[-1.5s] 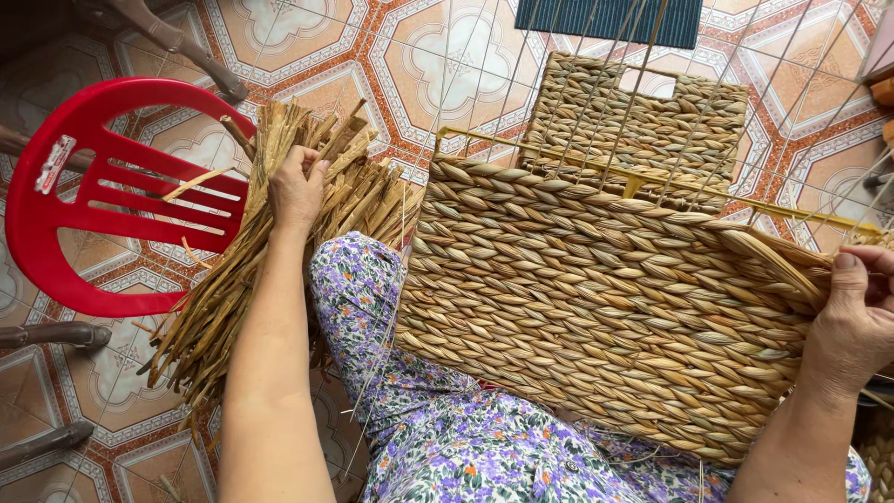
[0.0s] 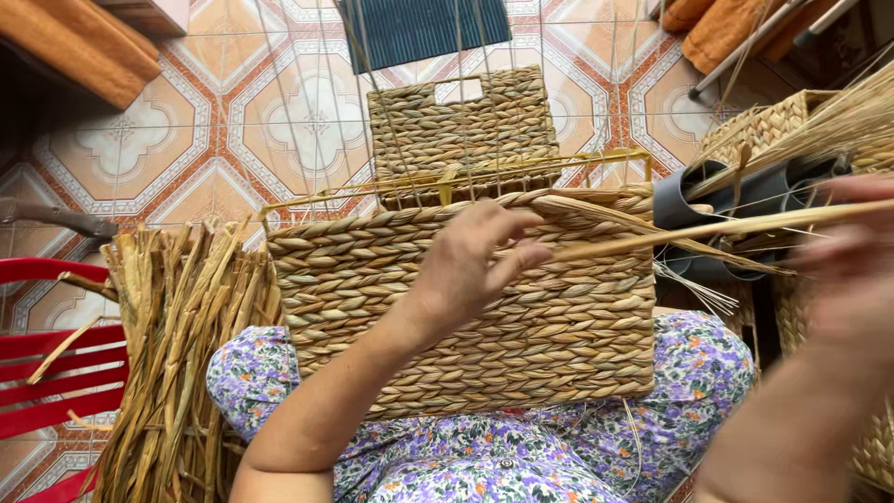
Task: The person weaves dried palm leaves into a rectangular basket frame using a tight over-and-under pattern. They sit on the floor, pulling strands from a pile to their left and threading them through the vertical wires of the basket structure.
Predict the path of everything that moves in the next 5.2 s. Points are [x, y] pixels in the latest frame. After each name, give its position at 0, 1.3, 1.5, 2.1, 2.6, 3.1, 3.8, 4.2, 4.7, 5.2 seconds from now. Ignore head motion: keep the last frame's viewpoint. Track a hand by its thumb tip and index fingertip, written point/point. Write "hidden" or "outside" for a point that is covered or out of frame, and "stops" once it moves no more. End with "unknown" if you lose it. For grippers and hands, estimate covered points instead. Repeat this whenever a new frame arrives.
long pale dried palm strand: [726, 228] [741, 292] [731, 291] [611, 185] [656, 87] [722, 191] [718, 176] [711, 152] [754, 104] [674, 226]
short tan dried palm strand: [657, 233] hidden hidden hidden hidden [641, 218] hidden hidden hidden hidden
left hand: [546, 253]/[537, 226] [553, 216]/[548, 209] [554, 188]/[547, 181] [575, 186]/[572, 186] [561, 183]/[560, 182] [581, 172]/[588, 179] [588, 191]/[590, 174] [590, 180]/[580, 177] [579, 182]/[579, 177] [609, 186]/[617, 175]
right hand: [794, 217]/[773, 215] [566, 198]/[570, 189] [568, 199]/[580, 185] [609, 187]/[609, 177] [608, 157]/[601, 156] [641, 189]/[647, 171] [622, 201]/[624, 188] [630, 184]/[629, 172] [669, 127]/[664, 126] [653, 185]/[658, 157]

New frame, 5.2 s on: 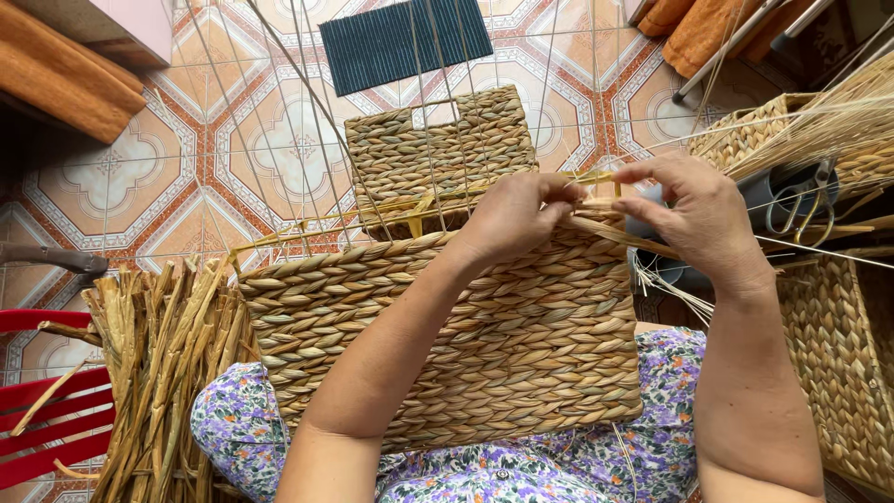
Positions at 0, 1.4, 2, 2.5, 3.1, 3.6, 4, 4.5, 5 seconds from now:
long pale dried palm strand: [643, 240] [722, 180] [717, 164] [639, 202] [687, 170] [586, 74] [590, 77] [468, 140] [580, 202]
short tan dried palm strand: hidden hidden [636, 235] [642, 234] [664, 230] [649, 227] [638, 225] [653, 246] [665, 245]
left hand: [576, 204]/[584, 192] [573, 197]/[571, 194] [588, 190]/[585, 184] [570, 172]/[570, 171] [615, 216]/[605, 190] [617, 232]/[596, 214] [605, 221]/[592, 196] [609, 201]/[590, 184] [586, 183]/[578, 157]
right hand: [619, 201]/[623, 173] [608, 190]/[607, 161] [640, 188]/[646, 152] [641, 197]/[657, 188] [681, 181]/[690, 173] [634, 187]/[620, 180] [626, 189]/[622, 173] [615, 184]/[602, 189] [672, 171]/[647, 150]

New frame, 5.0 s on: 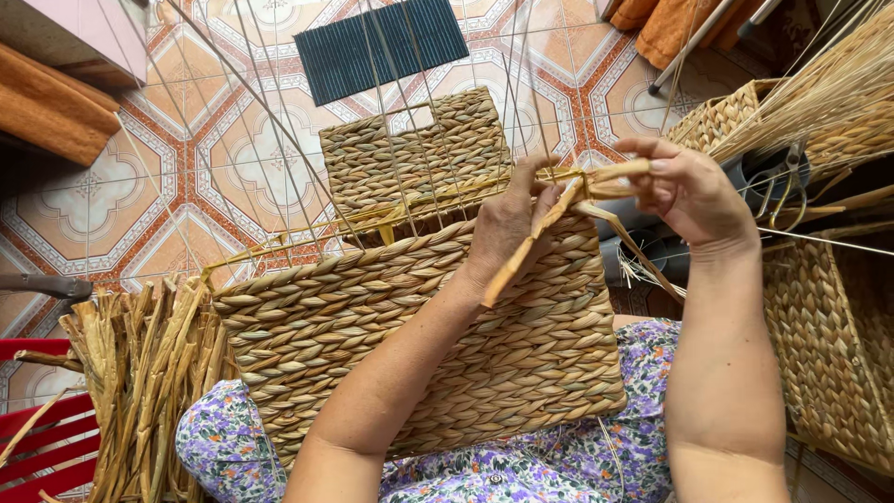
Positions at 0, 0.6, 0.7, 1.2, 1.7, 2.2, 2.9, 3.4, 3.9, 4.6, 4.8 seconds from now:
long pale dried palm strand: [559, 207] [673, 138] [697, 125] [649, 93] [588, 73] [581, 77] [719, 177] [622, 166] [627, 170] [644, 156] [649, 165]
short tan dried palm strand: [631, 247] [631, 247] [631, 247] [631, 247] [619, 219] [608, 195] hidden hidden hidden hidden hidden
left hand: [562, 188]/[553, 163] [570, 190]/[580, 174] [582, 192]/[591, 168] [601, 178]/[595, 173] [596, 175]/[593, 167] [591, 172]/[591, 164] [571, 199]/[558, 196] [566, 197]/[560, 182] [579, 197]/[564, 196] [582, 205]/[575, 191] [598, 195]/[592, 186]
right hand: [646, 172]/[621, 152] [713, 112]/[721, 93] [744, 110]/[772, 80] [707, 144]/[692, 145] [598, 179]/[580, 177] [612, 191]/[599, 199] [590, 199]/[580, 195] [590, 211]/[571, 186] [585, 212]/[576, 183] [586, 205]/[592, 168] [592, 199]/[594, 170]

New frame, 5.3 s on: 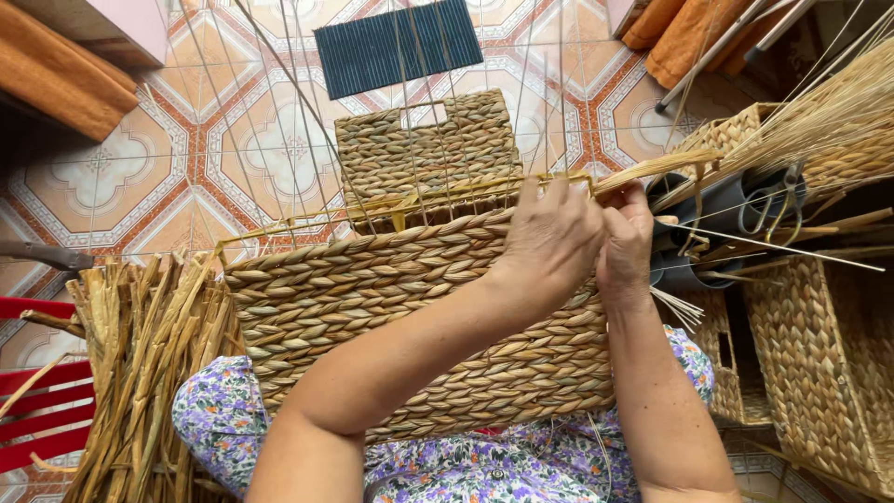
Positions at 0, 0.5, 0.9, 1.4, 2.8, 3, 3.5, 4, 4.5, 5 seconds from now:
partly woven rectangular basket with wire frame: [422, 323] [424, 335] [428, 334] [424, 317] [422, 327] [422, 327] [425, 325] [448, 316] [465, 312] [465, 314]
long pale dried palm strand: [657, 165] [474, 151] [531, 91] [414, 171] [411, 285] [505, 230] [508, 224] [473, 253] stops
short tan dried palm strand: hidden [565, 223] [544, 245] [549, 243] hidden hidden hidden hidden hidden hidden
left hand: [581, 232]/[573, 229] [549, 220]/[542, 211] [581, 173]/[573, 176] [524, 203]/[519, 172] [531, 213]/[515, 195] [492, 218]/[471, 214] [481, 257]/[489, 217] [199, 290]/[204, 280] [214, 294]/[202, 297] [187, 298]/[186, 299]
right hand: [602, 203]/[611, 169] [581, 198]/[573, 173] [585, 180]/[580, 170] [574, 188]/[567, 179] [553, 196]/[544, 186] [553, 186]/[549, 179] [568, 176]/[567, 160] [583, 167]/[580, 155] [586, 171]/[581, 166] [584, 172]/[582, 166]

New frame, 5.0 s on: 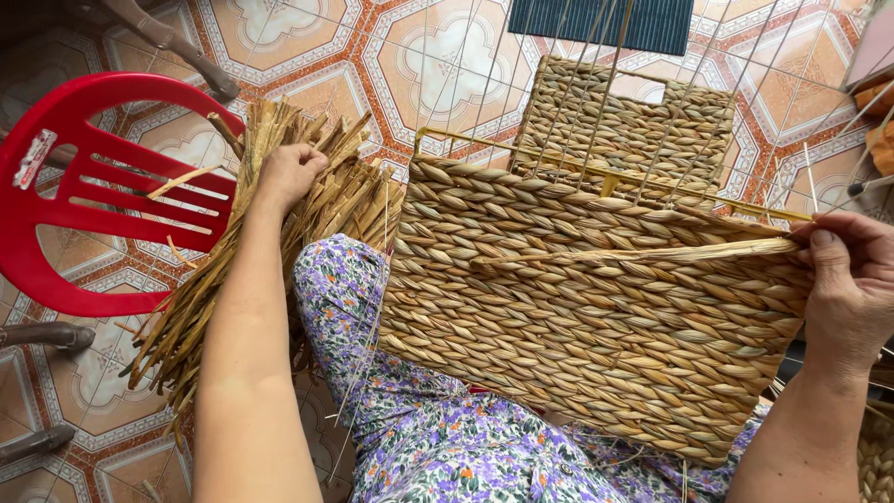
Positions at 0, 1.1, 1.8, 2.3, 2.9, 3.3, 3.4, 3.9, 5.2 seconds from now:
partly woven rectangular basket with wire frame: [587, 305] [592, 296] [578, 299] [566, 301] [568, 299] [571, 303] [559, 300] [564, 300] [575, 297]
long pale dried palm strand: [636, 254] [648, 243] [701, 249] [605, 232] [602, 238] [695, 206] [701, 170] [862, 185] [665, 172]
thin dark-tipped dried palm strand: [272, 210] [227, 174] [394, 200] [511, 219] [509, 223] [547, 240] [549, 241] [487, 255] [550, 156]
left hand: [322, 160]/[319, 161] [174, 66]/[172, 47] [725, 228]/[748, 219] [774, 239]/[767, 232] [734, 276]/[782, 227] [707, 210]/[708, 194] [736, 202]/[727, 175] [803, 184]/[774, 199] [753, 243]/[738, 218]
right hand: [822, 228]/[824, 222] [828, 219]/[818, 216] [796, 222]/[808, 213] [801, 268]/[810, 259] [800, 215]/[805, 212] [759, 240]/[764, 219] [755, 228]/[760, 213] [790, 226]/[785, 215] [737, 212]/[749, 204]

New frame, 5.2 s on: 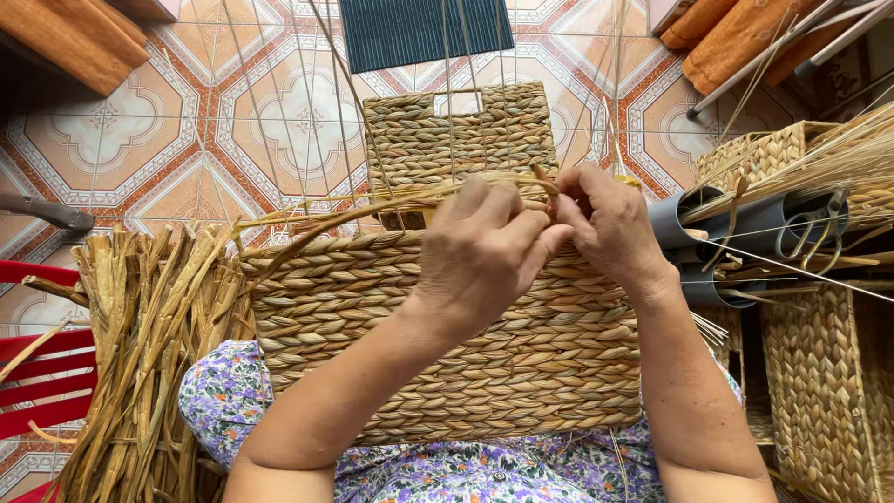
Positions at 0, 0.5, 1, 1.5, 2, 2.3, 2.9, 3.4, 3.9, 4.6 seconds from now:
long pale dried palm strand: [475, 189] [425, 257] [463, 268] [399, 296] [385, 268] [399, 149] [385, 268] [402, 245] hidden hidden
thin dark-tipped dried palm strand: [370, 211] [408, 213] [441, 216] [350, 471] [344, 464] [346, 458] hidden hidden [339, 407] [355, 142]
left hand: [558, 230]/[537, 214] [540, 138]/[538, 171] [474, 230]/[454, 153] [513, 248]/[500, 219] [502, 220]/[510, 216] [502, 200]/[481, 198] [511, 222]/[513, 202] [517, 235]/[497, 224] [472, 218]/[462, 209] [485, 156]/[498, 175]
right hand: [553, 198]/[559, 188] [574, 193]/[572, 186] [545, 206]/[535, 196] [538, 198]/[539, 189] [552, 199]/[547, 188] [522, 199]/[521, 188] [518, 206]/[511, 194] [525, 192]/[524, 185] [508, 214]/[504, 194] [517, 197]/[513, 190]

